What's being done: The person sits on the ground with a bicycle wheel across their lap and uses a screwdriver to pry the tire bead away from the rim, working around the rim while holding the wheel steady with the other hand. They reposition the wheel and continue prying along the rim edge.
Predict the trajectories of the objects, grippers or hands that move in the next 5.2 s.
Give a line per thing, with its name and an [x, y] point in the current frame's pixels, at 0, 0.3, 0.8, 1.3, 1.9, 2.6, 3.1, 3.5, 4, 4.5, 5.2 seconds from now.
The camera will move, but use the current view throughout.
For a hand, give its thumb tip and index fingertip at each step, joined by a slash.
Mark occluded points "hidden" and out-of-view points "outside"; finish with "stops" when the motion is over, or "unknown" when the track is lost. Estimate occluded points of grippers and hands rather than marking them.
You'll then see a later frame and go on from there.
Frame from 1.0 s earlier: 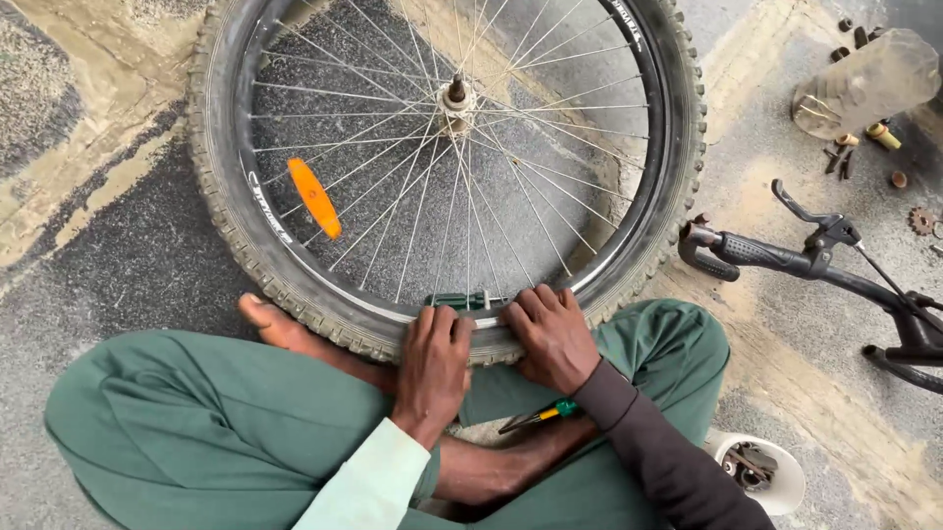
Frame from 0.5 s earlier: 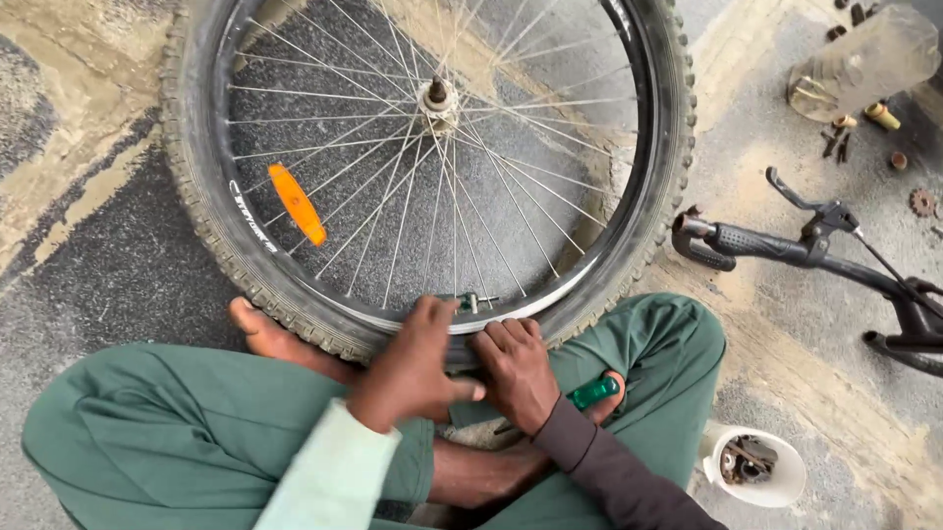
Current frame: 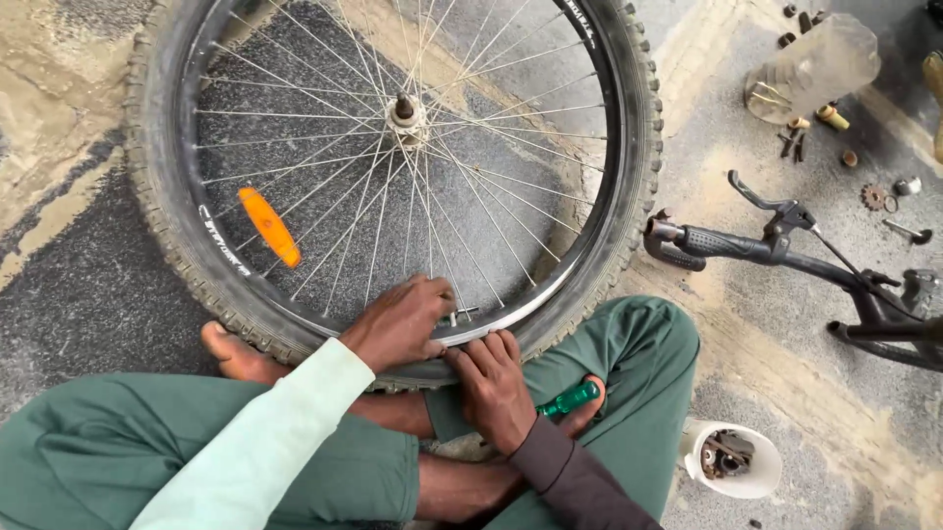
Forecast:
left hand: [439, 347]/[449, 310] [442, 345]/[452, 321] [441, 341]/[451, 322] [440, 340]/[454, 319] [440, 337]/[459, 310] [439, 345]/[453, 314] [442, 332]/[449, 317] [452, 334]/[446, 317] [452, 337]/[447, 320] [448, 337]/[449, 322] [442, 342]/[445, 324]
right hand: [464, 377]/[447, 346] [469, 381]/[449, 346] [458, 396]/[458, 349] [452, 398]/[459, 351] [454, 413]/[463, 353] [455, 408]/[455, 356] [446, 404]/[461, 355] [453, 404]/[461, 354] [466, 394]/[466, 341] [466, 385]/[467, 346] [464, 397]/[461, 351]

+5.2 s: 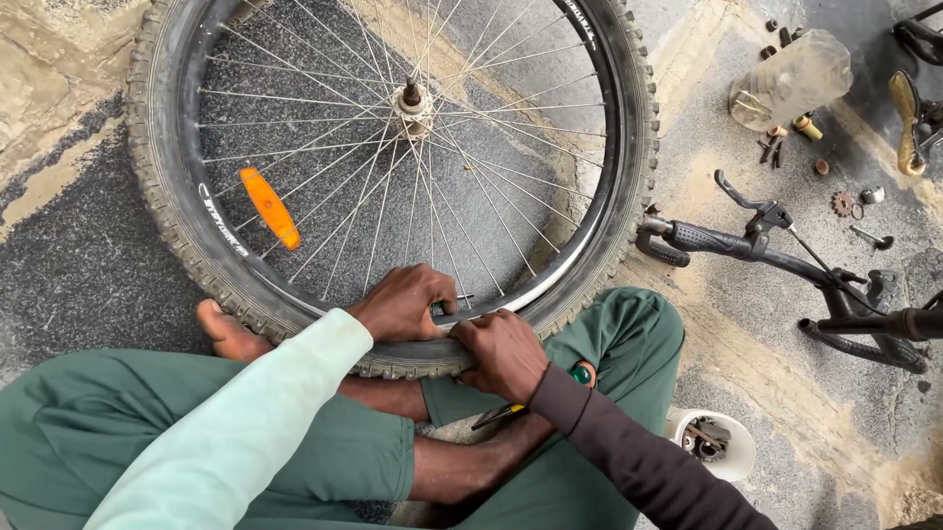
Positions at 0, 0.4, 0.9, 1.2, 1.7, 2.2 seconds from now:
bicycle wheel with knobby tire: [396, 125] [398, 134] [398, 125] [394, 123] [390, 144] [407, 143]
right hand: [462, 381]/[461, 336] [466, 384]/[459, 343] [473, 384]/[478, 345] [471, 384]/[459, 345] [467, 377]/[452, 334] [466, 329]/[483, 328]

